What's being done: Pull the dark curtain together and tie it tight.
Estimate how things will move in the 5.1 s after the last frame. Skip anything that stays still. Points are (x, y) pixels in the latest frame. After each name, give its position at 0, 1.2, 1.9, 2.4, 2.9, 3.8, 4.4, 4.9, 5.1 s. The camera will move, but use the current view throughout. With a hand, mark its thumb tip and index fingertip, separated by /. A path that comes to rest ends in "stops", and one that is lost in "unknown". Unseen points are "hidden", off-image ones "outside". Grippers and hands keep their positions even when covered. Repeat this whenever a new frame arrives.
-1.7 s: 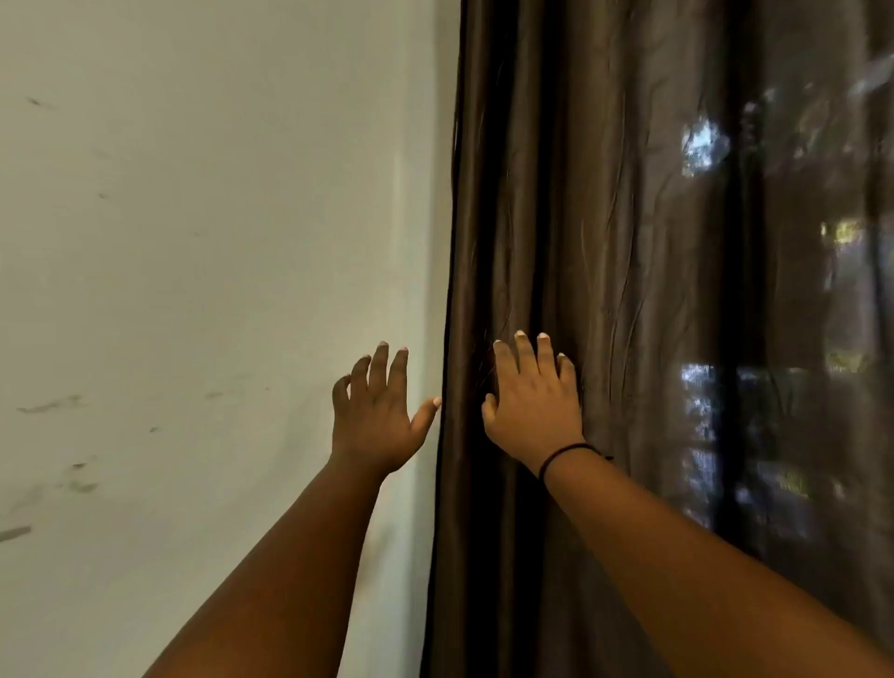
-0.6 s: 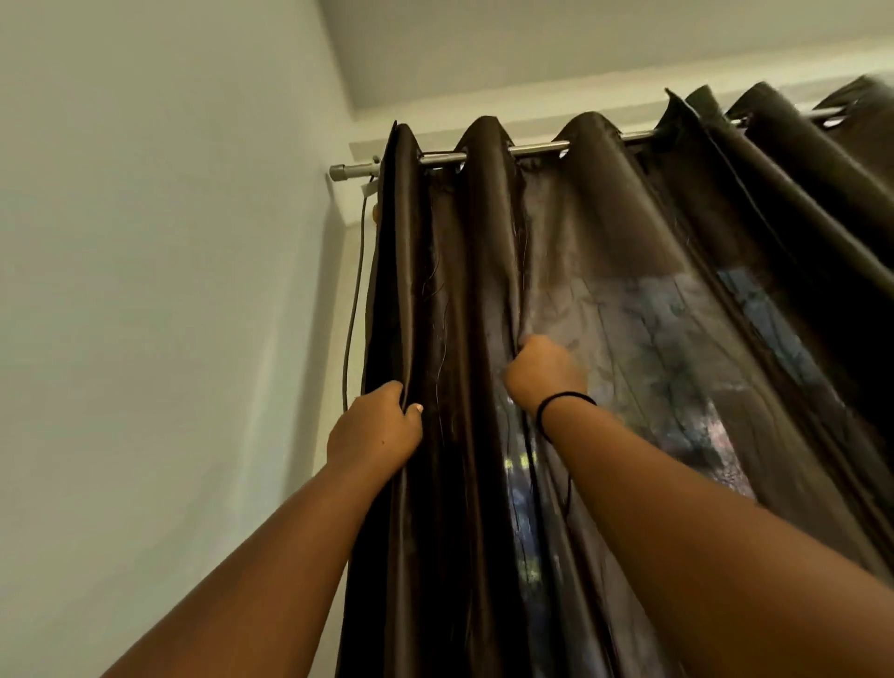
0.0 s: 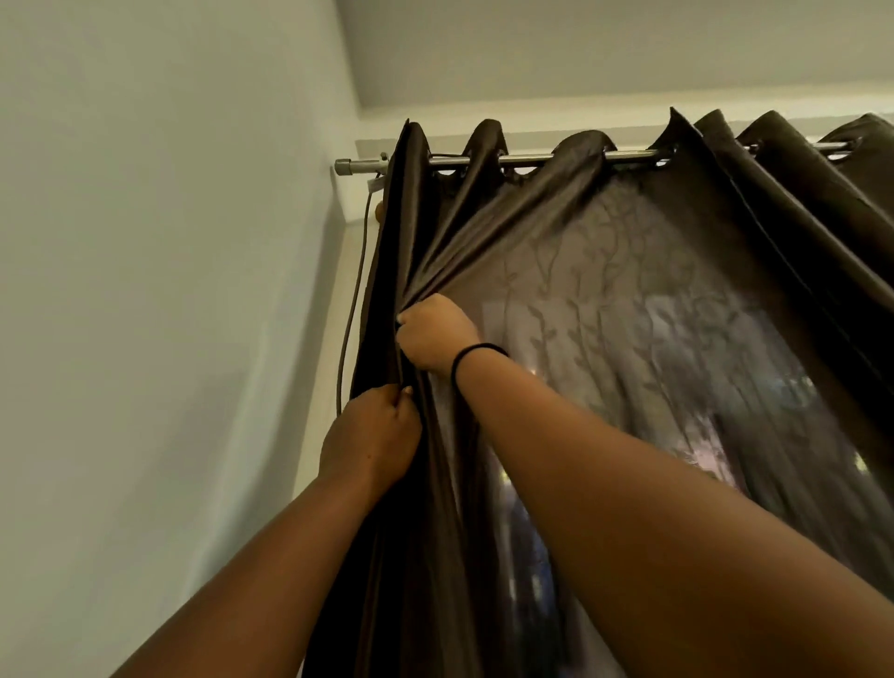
dark brown curtain with tie strap: (489, 419) (633, 442) (625, 459) (592, 445) (563, 434) (607, 418) (718, 413) (714, 419) (708, 426)
left hand: (406, 380)/(411, 417) (607, 385)/(606, 402) (633, 401)/(628, 422) (554, 370)/(520, 349) (480, 349)/(479, 352) (543, 361)/(518, 370) (716, 349)/(708, 350) (685, 374)/(646, 372) (672, 367)/(630, 379)
right hand: (406, 321)/(396, 331) (650, 387)/(641, 377) (642, 396)/(637, 400) (573, 385)/(560, 387) (498, 362)/(522, 378) (693, 376)/(679, 337) (735, 379)/(741, 392) (735, 365)/(724, 383) (739, 302)/(672, 352)

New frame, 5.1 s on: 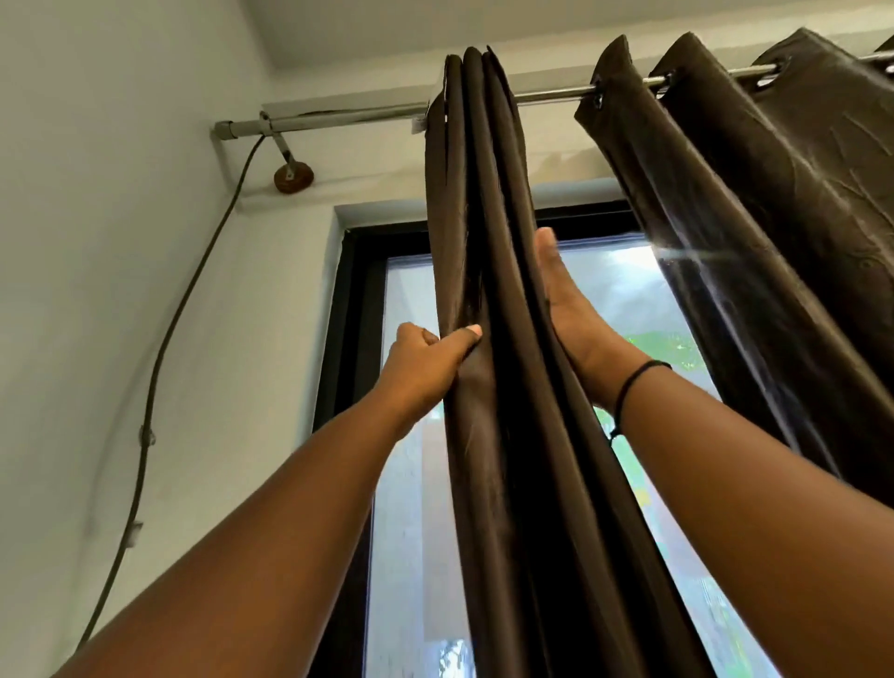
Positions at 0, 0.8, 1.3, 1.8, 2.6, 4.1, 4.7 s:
dark brown curtain with tie strap: (510, 384) (283, 485) (343, 527) (362, 552) (413, 549) (375, 548) (379, 544)
left hand: (479, 320)/(446, 337) (285, 429)/(253, 370) (366, 506)/(367, 482) (380, 584)/(385, 591) (421, 581)/(438, 566) (431, 550)/(444, 489) (447, 438)/(410, 464)
right hand: (519, 237)/(479, 303) (274, 333)/(284, 341) (348, 482)/(357, 500) (417, 645)/(400, 655) (415, 621)/(401, 626) (385, 486)/(397, 488) (401, 520)/(376, 503)

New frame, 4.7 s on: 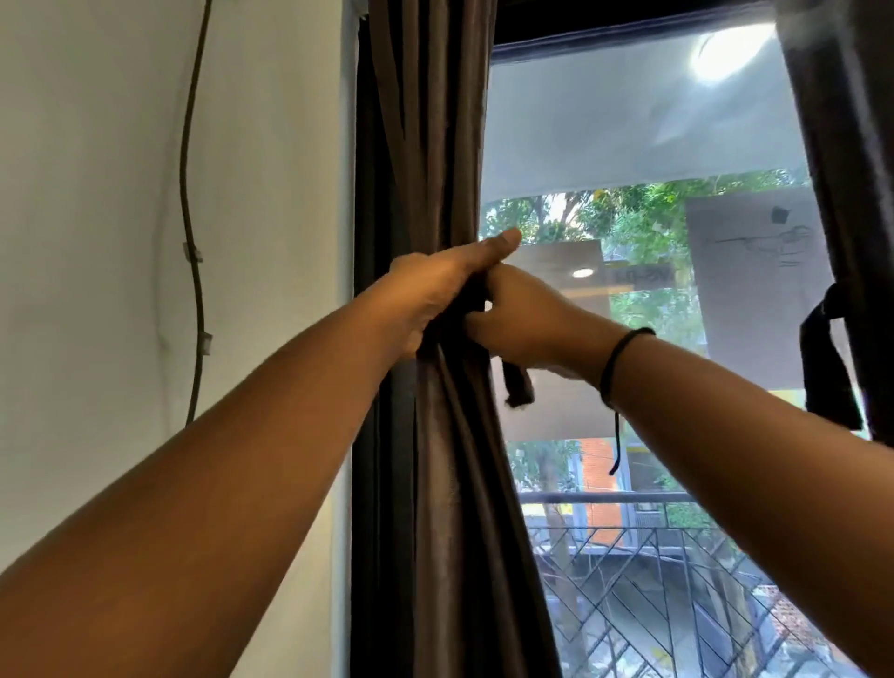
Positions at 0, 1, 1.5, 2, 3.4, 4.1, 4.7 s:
dark brown curtain with tie strap: (450, 343) (438, 295) (433, 292) (407, 294) (400, 285) (387, 297) (390, 301)
left hand: (527, 226)/(472, 274) (447, 256)/(472, 276) (473, 214)/(478, 251) (446, 221)/(425, 238) (449, 203)/(447, 223) (418, 246)/(420, 254) (413, 245)/(429, 249)
right hand: (473, 318)/(443, 305) (534, 227)/(520, 216) (573, 175)/(569, 184) (413, 297)/(409, 298) (420, 301)/(396, 316) (409, 293)/(394, 317) (422, 294)/(403, 291)

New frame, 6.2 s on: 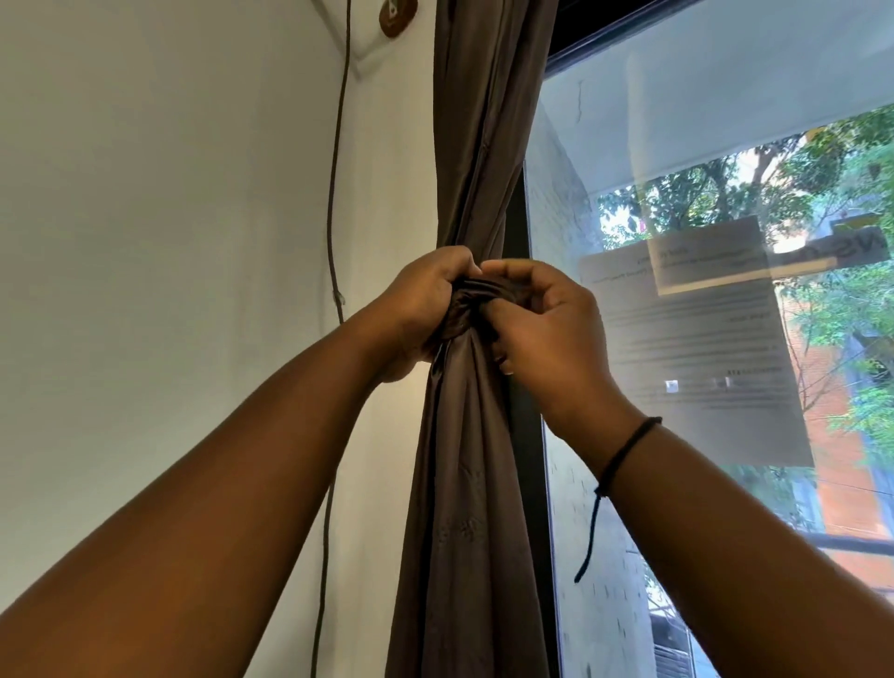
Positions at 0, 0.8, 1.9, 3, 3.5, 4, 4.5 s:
dark brown curtain with tie strap: (465, 335) (482, 329) (495, 330) (485, 358) (539, 258) stops
left hand: (469, 264)/(486, 287) (525, 248)/(531, 274) (516, 299)/(518, 312) (506, 289)/(488, 268) (570, 319)/(481, 248) outside outside
right hand: (495, 293)/(481, 263) (505, 263)/(496, 275) (570, 231)/(573, 249) (533, 285)/(510, 284) (683, 376)/(692, 324) outside unknown

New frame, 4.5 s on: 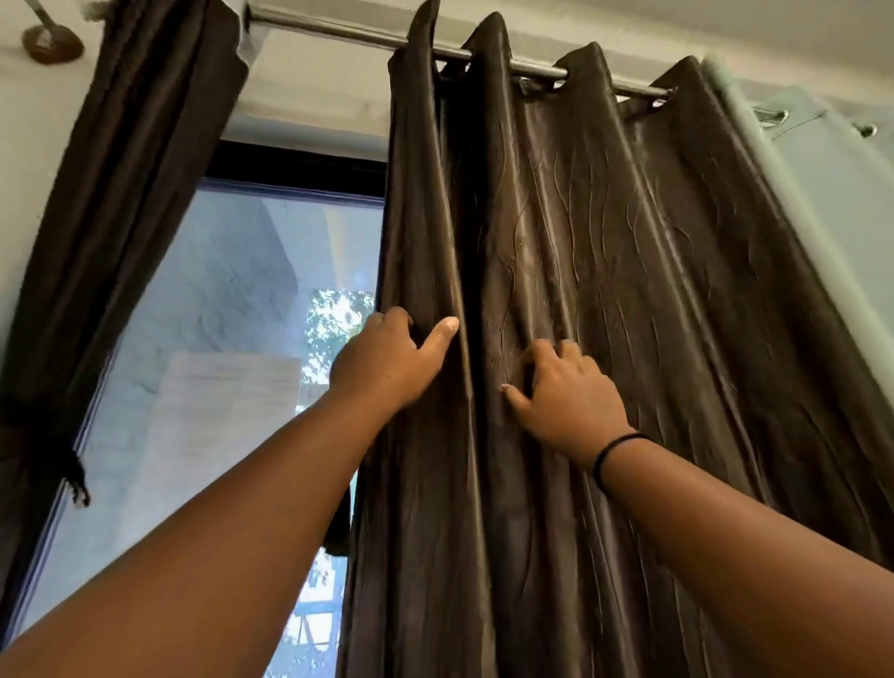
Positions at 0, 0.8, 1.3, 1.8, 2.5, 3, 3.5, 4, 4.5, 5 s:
dark brown curtain with tie strap: (573, 356) (557, 308) (637, 319) (661, 342) (572, 324) (566, 335) (630, 334) (580, 333) (543, 332) (644, 372)
left hand: (453, 318)/(408, 325) (470, 273)/(467, 295) (587, 287)/(586, 308) (632, 261)/(580, 267) (540, 267)/(505, 224) (537, 281)/(506, 264) (692, 235)/(587, 238) (574, 282)/(565, 271) (575, 300)/(543, 273) (655, 310)/(645, 292)
right hand: (502, 383)/(527, 357) (530, 291)/(535, 299) (609, 289)/(603, 293) (633, 295)/(634, 307) (530, 215)/(520, 218) (567, 226)/(568, 232) (680, 268)/(688, 253) (583, 257)/(573, 256) (547, 266)/(544, 274) (626, 306)/(619, 322)

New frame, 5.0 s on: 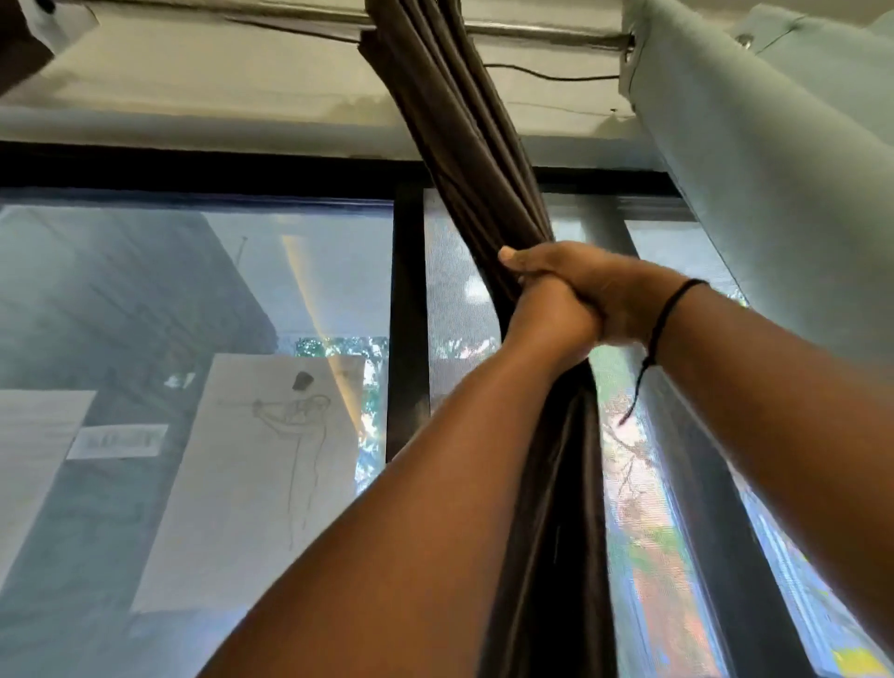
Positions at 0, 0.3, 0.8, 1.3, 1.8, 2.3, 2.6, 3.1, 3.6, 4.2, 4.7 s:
dark brown curtain with tie strap: (552, 370) (522, 410) (388, 537) (372, 544) (438, 567) (491, 574) (449, 547) (325, 506) (323, 522) (263, 537) (286, 529)
left hand: (534, 260)/(542, 248) (600, 418)/(550, 346) outside/(443, 587) (286, 505)/(248, 465) (375, 486)/(329, 486) (386, 495)/(374, 506) (584, 439)/(475, 463) (365, 509)/(388, 521) (369, 499)/(381, 503) (335, 466)/(279, 528) (342, 463)/(302, 518)
right hand: (494, 261)/(502, 295) (512, 361)/(509, 371) (363, 577)/(362, 587) (355, 572)/(373, 552) (442, 570)/(466, 564) (502, 568)/(521, 556) (425, 596)/(457, 556) (372, 549)/(498, 431) (530, 476)/(524, 500) (297, 546)/(370, 493) (385, 430)/(425, 502)

